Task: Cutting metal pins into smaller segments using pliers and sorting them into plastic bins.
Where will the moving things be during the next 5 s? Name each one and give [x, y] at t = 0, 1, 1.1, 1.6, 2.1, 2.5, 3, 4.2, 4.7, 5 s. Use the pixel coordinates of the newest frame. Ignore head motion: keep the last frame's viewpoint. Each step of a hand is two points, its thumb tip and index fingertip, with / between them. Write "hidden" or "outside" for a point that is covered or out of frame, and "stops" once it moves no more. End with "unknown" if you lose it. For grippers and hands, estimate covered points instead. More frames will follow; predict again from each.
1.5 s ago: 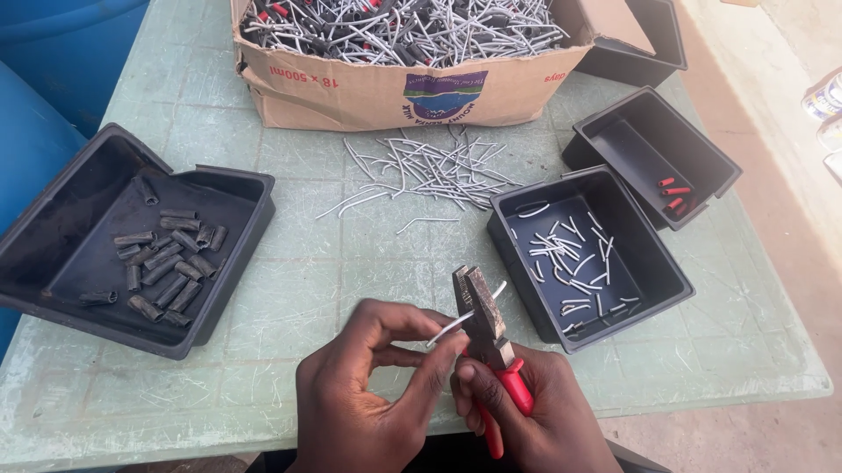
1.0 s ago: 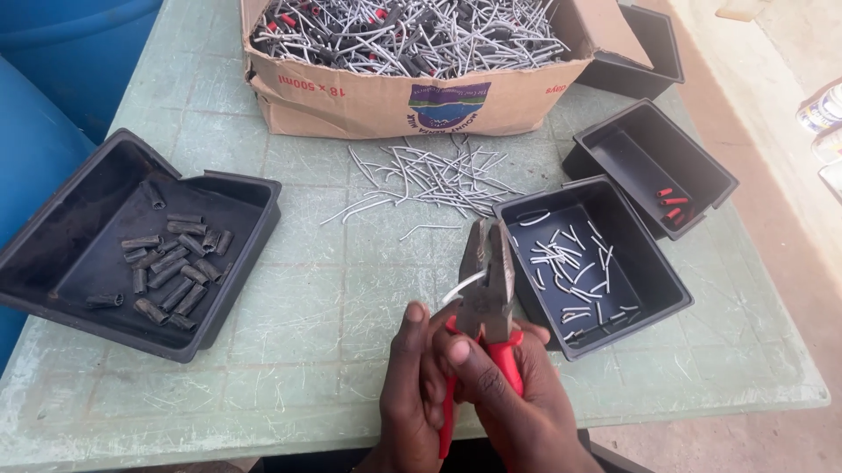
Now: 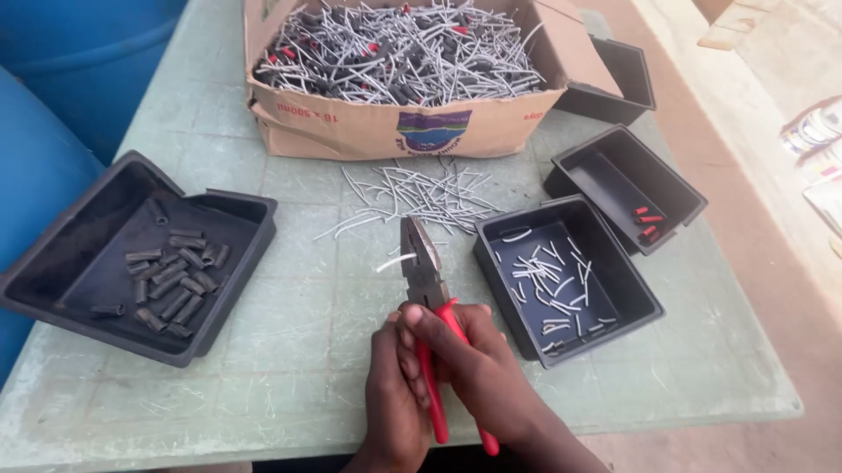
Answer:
red-handled pliers: [430, 302] [465, 281] [455, 269] [441, 266] [438, 289] [437, 301] [439, 295] [651, 304] [656, 268] [733, 266]
curved silver metal pin: [401, 259] [454, 231] [443, 220] [422, 227] [405, 258] [402, 270] [408, 267] [549, 273] [609, 237] [588, 239]
left hand: [395, 318]/[406, 367] [429, 335]/[427, 309] [454, 333]/[450, 278] [453, 351]/[458, 313] [405, 290]/[379, 244] [391, 277]/[394, 271] [399, 282]/[395, 297] [521, 289]/[526, 295] [594, 239]/[608, 263] [579, 243]/[587, 237]
right hand: [402, 308]/[417, 378] [459, 282]/[406, 314] [444, 269]/[405, 317] [429, 265]/[403, 313] [425, 292]/[418, 338] [423, 313]/[432, 362] [442, 323]/[418, 289] [659, 313]/[631, 243] [674, 278]/[653, 214] [754, 281]/[759, 207]

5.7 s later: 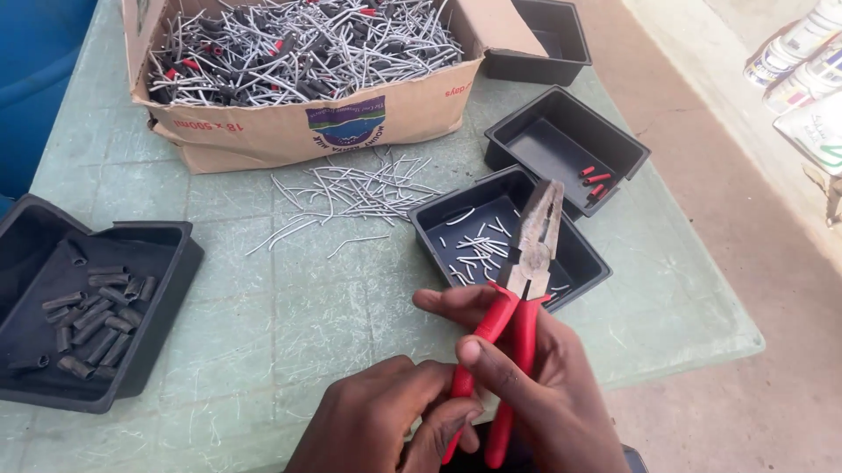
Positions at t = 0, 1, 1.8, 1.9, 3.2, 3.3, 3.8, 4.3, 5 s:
red-handled pliers: [521, 294] [389, 354] [383, 337] [387, 341] [397, 332] [390, 330] [377, 325] [405, 340] [370, 311]
bent silver metal pin: [355, 240] [314, 242] [355, 295] [344, 302] hidden hidden hidden hidden [330, 276]
left hand: [469, 399]/[464, 417] [301, 265]/[319, 238] [306, 324]/[317, 324] [306, 321]/[319, 343] [335, 288]/[338, 310] [344, 290]/[338, 309] [350, 319]/[341, 293] [341, 318]/[328, 304] [320, 298]/[307, 298]
right hand: [461, 342]/[444, 304] [392, 391]/[353, 359] [383, 362]/[362, 368] [383, 363]/[368, 365] [367, 376]/[383, 401] [354, 358]/[376, 403] [366, 361]/[353, 371] [372, 360]/[390, 397] [340, 311]/[360, 372]

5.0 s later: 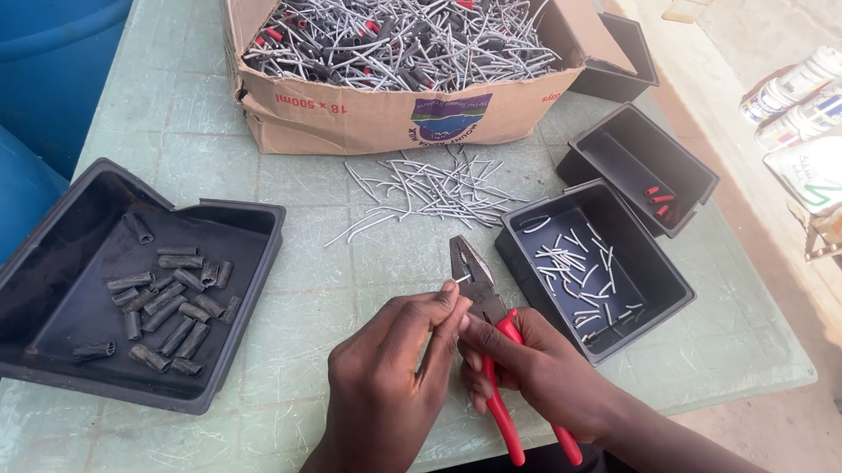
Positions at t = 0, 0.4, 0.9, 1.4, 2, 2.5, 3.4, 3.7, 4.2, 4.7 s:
red-handled pliers: [493, 321] [495, 317] [683, 250] [673, 255] [686, 321] [506, 364] [604, 342] [643, 345] [664, 327] [665, 319]
bent silver metal pin: [460, 281] [458, 282] [587, 336] [678, 370] [593, 261] [493, 301] [610, 279] [631, 274] [667, 266] [656, 257]
left hand: [463, 305]/[453, 304] [451, 300]/[444, 300] [561, 334]/[553, 348] [668, 351]/[657, 367] [581, 267]/[577, 265] [479, 308]/[480, 308] [617, 300]/[601, 309] [640, 291]/[631, 295] [669, 280]/[658, 282] [644, 259]/[626, 260]
right hand: [460, 318]/[482, 385] [456, 309]/[498, 376] [679, 228]/[601, 280] [666, 238]/[647, 331] [694, 317]/[710, 403] [496, 370]/[497, 448] [594, 352]/[573, 408] [653, 372]/[600, 396] [656, 327]/[697, 388] [662, 320]/[671, 383]

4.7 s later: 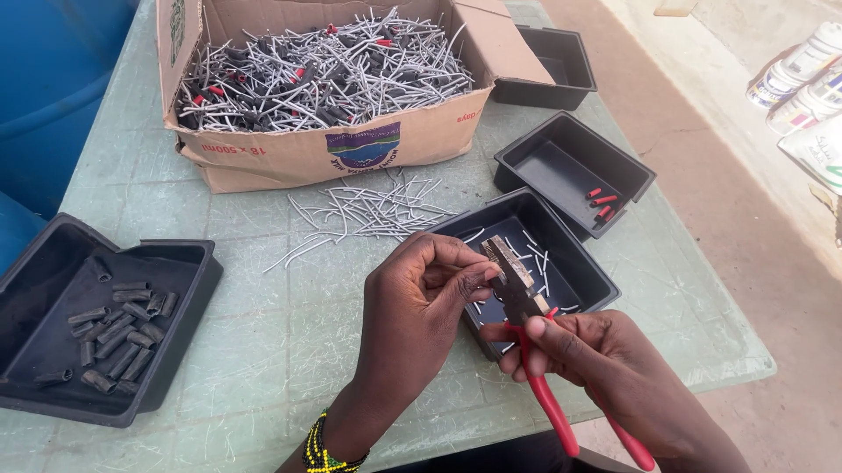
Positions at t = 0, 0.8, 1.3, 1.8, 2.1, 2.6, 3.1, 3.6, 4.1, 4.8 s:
red-handled pliers: [531, 319] [546, 303] [548, 313] [562, 307] [577, 269] [563, 256] [577, 273] [572, 287] [560, 300] [558, 288]
bent silver metal pin: [506, 262] [516, 251] [522, 258] [528, 258] [554, 203] [547, 188] [552, 207] [545, 229] [538, 235] [527, 237]
left hand: [495, 265]/[484, 266] [497, 249]/[492, 252] [507, 267]/[493, 274] [507, 264]/[499, 272] [674, 400]/[555, 278] [659, 363]/[547, 279] [595, 306]/[636, 296] [524, 274]/[494, 254] [507, 233]/[517, 234] [503, 259]/[515, 249]
right hand: [528, 320]/[537, 380] [558, 357]/[554, 323] [543, 321]/[542, 384] [555, 330]/[541, 375] [568, 285]/[591, 325] [580, 264]/[576, 297] [614, 284]/[566, 359] [604, 281]/[536, 378] [557, 343]/[505, 333] [565, 326]/[519, 334]

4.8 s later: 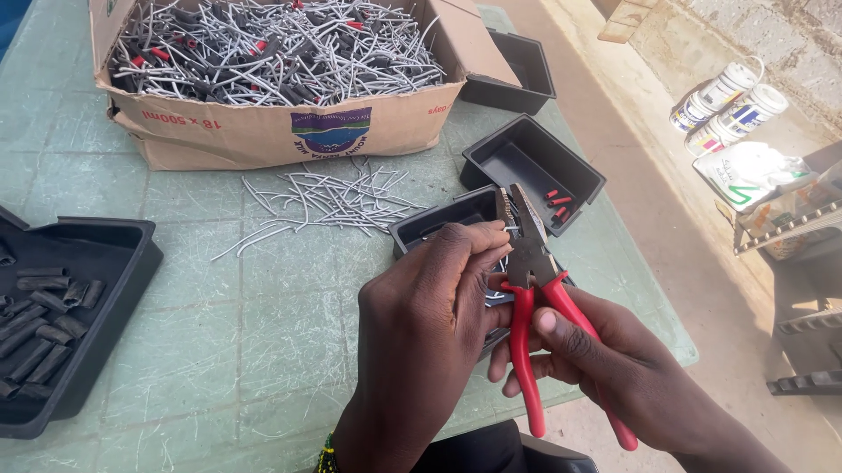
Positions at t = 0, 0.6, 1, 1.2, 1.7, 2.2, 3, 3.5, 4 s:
red-handled pliers: [534, 281] [542, 293] [536, 287] [535, 283] [537, 264] [530, 249] [546, 238] [617, 256] [597, 270]
bent silver metal pin: [509, 229] [517, 244] [511, 241] [510, 235] [473, 221] [556, 299] [464, 231] [526, 259] [529, 270]
left hand: [488, 249]/[502, 238] [503, 264]/[512, 260] [500, 252]/[507, 253] [499, 246]/[501, 247] [463, 232]/[455, 231] [533, 299]/[532, 303] [455, 234]/[449, 243] [511, 255]/[504, 262] [519, 268]/[503, 274]
right hand: [542, 317]/[494, 327] [518, 315]/[518, 353] [507, 306]/[525, 355] [507, 307]/[520, 350] [542, 273]/[480, 269] [538, 244]/[509, 289] [570, 237]/[518, 279] [633, 257]/[667, 338] [614, 268]/[647, 347]

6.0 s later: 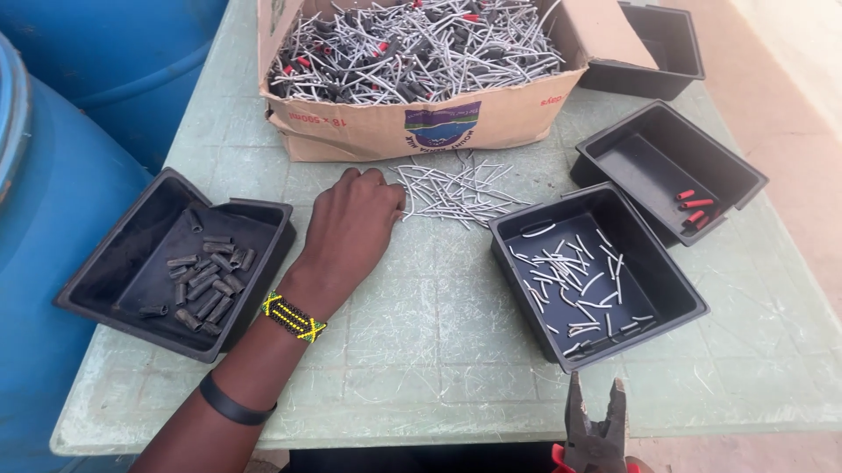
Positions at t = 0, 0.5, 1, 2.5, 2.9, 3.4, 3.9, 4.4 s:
red-handled pliers: [595, 444] [589, 440] [482, 389] [603, 351] [588, 315] [584, 321] [570, 321] [553, 311]
thin silver metal pin: hidden [399, 192] [436, 296] [549, 296] [540, 269] [540, 269] [535, 266] [521, 258]
left hand: [387, 209]/[389, 216] [388, 197]/[386, 196] [407, 307]/[406, 309] [506, 306]/[524, 323] [496, 294]/[518, 301] [512, 278]/[508, 292] [512, 269]/[511, 280] [505, 263]/[499, 267]
right hand: [585, 428]/[589, 385] [594, 375]/[585, 363] [477, 413]/[472, 448] [568, 442]/[562, 390] [544, 365]/[587, 416] [547, 350]/[585, 386] [533, 358]/[538, 387] [520, 343]/[528, 376]

